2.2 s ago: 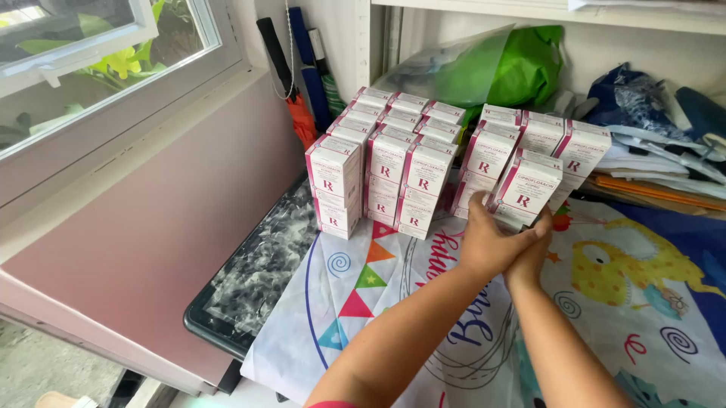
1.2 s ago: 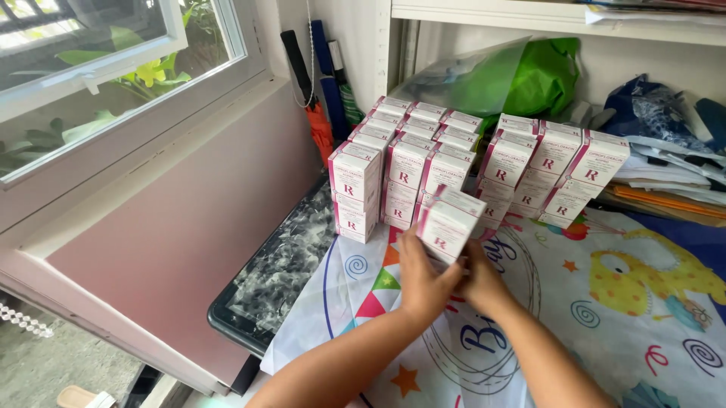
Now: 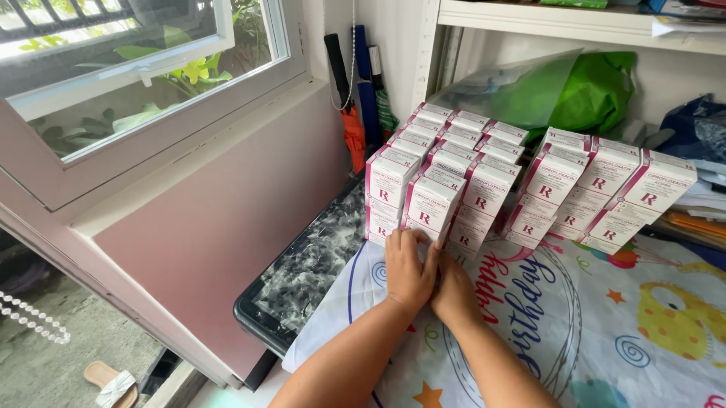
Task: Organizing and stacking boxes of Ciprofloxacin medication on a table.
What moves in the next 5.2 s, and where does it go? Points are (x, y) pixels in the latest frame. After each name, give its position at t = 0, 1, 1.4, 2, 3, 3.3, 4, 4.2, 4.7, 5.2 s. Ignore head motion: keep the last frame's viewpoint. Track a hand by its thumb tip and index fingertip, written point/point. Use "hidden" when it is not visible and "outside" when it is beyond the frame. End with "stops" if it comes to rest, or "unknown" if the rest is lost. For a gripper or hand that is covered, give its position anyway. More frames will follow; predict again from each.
stack of two white and pink Ciprofloxacin boxes: (546, 195) (546, 195) (546, 195) (546, 195) (546, 195) (549, 192) (551, 185) (553, 185) (561, 212) (520, 248)
left hand: (437, 243)/(423, 237) (431, 248)/(427, 230) (435, 249)/(429, 229) (438, 250)/(437, 238) (547, 284)/(505, 231) (554, 245)/(506, 205) (566, 229)/(511, 187) (558, 226)/(511, 189) (562, 257)/(519, 213) (526, 303)/(480, 247)
right hand: (427, 261)/(432, 244) (425, 273)/(429, 257) (425, 266)/(433, 249) (425, 270)/(430, 250) (553, 232)/(560, 223) (568, 254)/(593, 222) (563, 257)/(578, 236) (566, 255)/(581, 235) (620, 250)/(599, 234) (546, 245)/(522, 237)

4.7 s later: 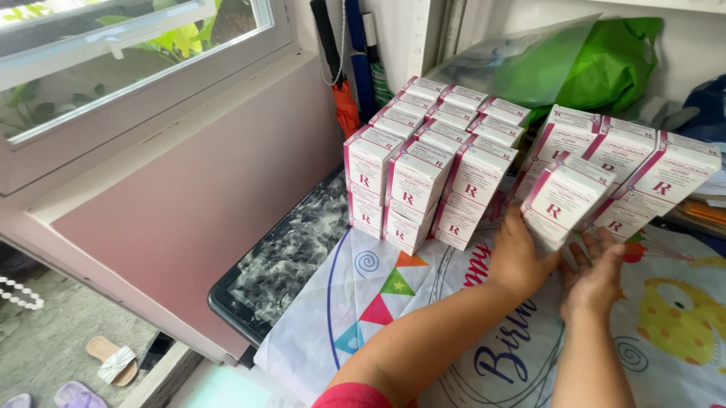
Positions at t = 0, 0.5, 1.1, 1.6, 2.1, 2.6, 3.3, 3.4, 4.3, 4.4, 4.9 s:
stack of two white and pink Ciprofloxacin boxes: (560, 204) (511, 243) (454, 224) (454, 215) (460, 209) (459, 212) (457, 216) (457, 217) (457, 216) (465, 219) (465, 219)
left hand: (559, 254)/(514, 204) (514, 305)/(468, 242) (450, 272)/(413, 232) (456, 268)/(424, 235) (453, 280)/(440, 241) (438, 269)/(415, 236) (438, 265)/(406, 215) (439, 267)/(401, 218) (437, 273)/(401, 221) (444, 280)/(422, 235) (498, 331)/(497, 284)
right hand: (625, 247)/(603, 227) (542, 239)/(518, 229) (473, 243)/(474, 236) (466, 255)/(481, 228) (458, 256)/(483, 231) (450, 258)/(462, 254) (439, 253)/(457, 266) (440, 254)/(458, 269) (451, 272)/(459, 268) (455, 274)/(458, 269) (499, 282)/(500, 250)

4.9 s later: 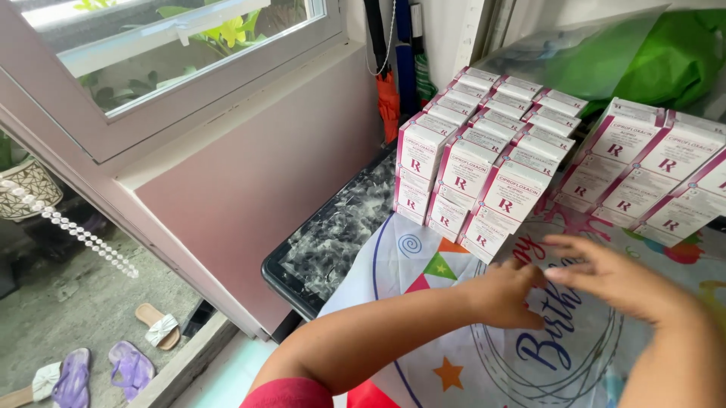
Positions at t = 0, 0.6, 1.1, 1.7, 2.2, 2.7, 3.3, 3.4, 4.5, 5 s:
stack of two white and pink Ciprofloxacin boxes: (702, 201) (702, 201) (702, 201) (706, 207) (703, 222) (698, 256) (616, 240) (601, 235) (561, 232) (556, 234)
left hand: (542, 323)/(542, 278) (647, 306)/(610, 276) (636, 259)/(608, 245) (630, 265)/(612, 244) (625, 265)/(609, 249) (636, 275)/(597, 240) (587, 274)/(540, 249) (587, 274)/(527, 249) (577, 287)/(515, 268) (573, 311)/(547, 286)
right hand: (546, 275)/(545, 245) (658, 279)/(669, 255) (671, 265)/(721, 247) (664, 237)/(690, 218) (678, 256)/(687, 240) (661, 292)/(665, 273) (583, 265)/(585, 246) (570, 267)/(571, 245) (580, 259)/(579, 234) (561, 269)/(571, 233)

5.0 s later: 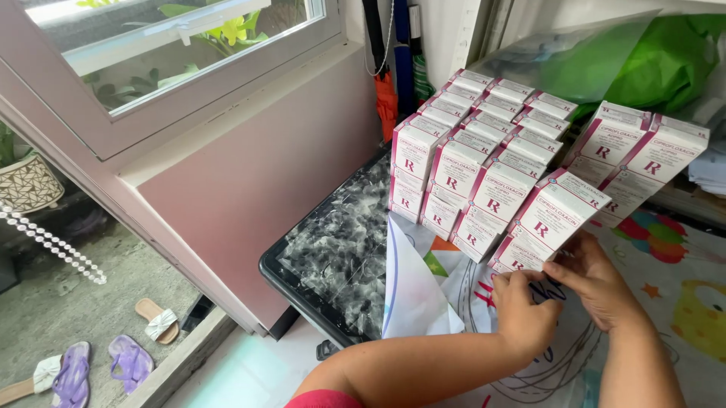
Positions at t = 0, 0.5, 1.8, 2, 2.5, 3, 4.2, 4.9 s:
stack of two white and pink Ciprofloxacin boxes: (542, 228) (546, 230) (556, 237) stops
stack of two white and pink Ciprofloxacin boxes: (650, 170) (650, 170) (650, 170) (650, 170) (650, 170) (664, 169) (612, 188) (584, 189)
left hand: (557, 305)/(533, 280) (573, 343)/(570, 311) (648, 339)/(642, 310) (629, 339)/(626, 318) (627, 333)/(609, 291) (625, 327)/(615, 270) (606, 304)/(571, 255) (594, 291)/(585, 268)
right hand: (546, 263)/(558, 228) (546, 259)/(576, 207) (662, 253)/(677, 240) (632, 260)/(641, 238) (623, 219)/(685, 198) (617, 214)/(667, 195) (571, 250)/(598, 210) (562, 248)/(581, 213)

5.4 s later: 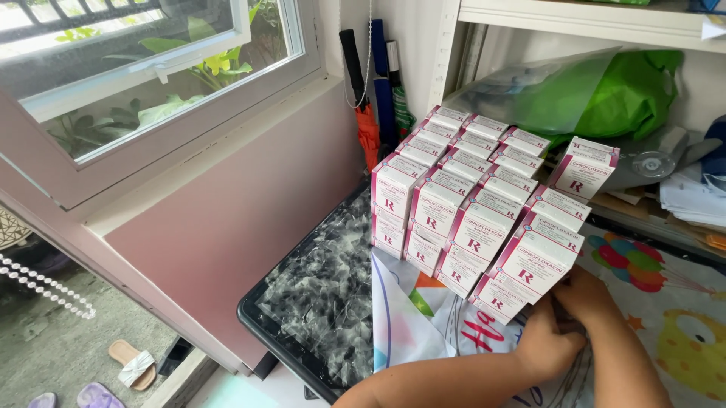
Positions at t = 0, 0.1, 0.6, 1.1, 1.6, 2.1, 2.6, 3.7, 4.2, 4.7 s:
stack of two white and pink Ciprofloxacin boxes: (580, 178) (580, 178) (580, 178) (583, 176) (571, 179) (563, 188) (570, 184) stops
left hand: (581, 334)/(560, 286) (584, 335)/(558, 283) (582, 339)/(545, 281) (569, 329)/(554, 282) (579, 339)/(553, 284) (584, 339)/(553, 284) (572, 322)/(554, 293) (493, 362)/(504, 345) (493, 216)/(487, 201) (407, 236)/(379, 223)
right hand: (551, 281)/(557, 262) (550, 276)/(559, 259) (567, 239)/(614, 216) (577, 203)/(559, 201) (553, 221)/(560, 204) (543, 247)/(542, 239) (630, 220)/(607, 188) (621, 261)/(573, 222) (603, 283)/(599, 266) (544, 282)/(572, 262)

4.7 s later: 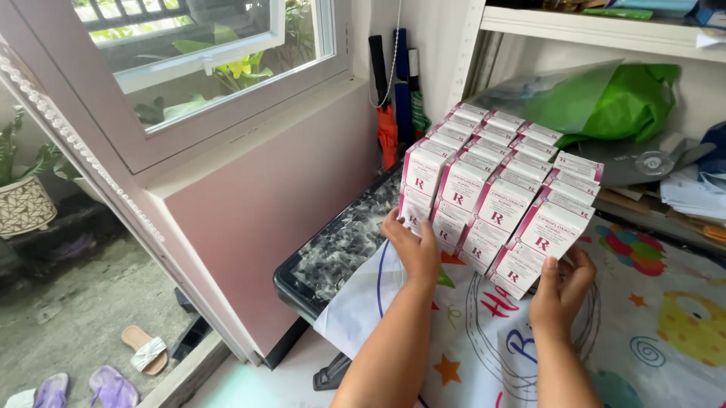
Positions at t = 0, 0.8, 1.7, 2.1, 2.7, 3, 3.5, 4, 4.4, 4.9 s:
left hand: (423, 222)/(398, 209) (437, 205)/(387, 192) (500, 257)/(495, 252) (503, 256)/(496, 249) (501, 256)/(496, 250) (501, 258)/(497, 252) (495, 254)/(488, 254) (440, 218)/(411, 201) (407, 208)/(379, 204) (431, 216)/(410, 208)
right hand: (548, 261)/(572, 246) (523, 257)/(564, 244) (537, 264)/(555, 247) (536, 264)/(555, 249) (531, 264)/(557, 248) (531, 266)/(560, 247) (513, 267)/(560, 242) (511, 267)/(552, 240) stops

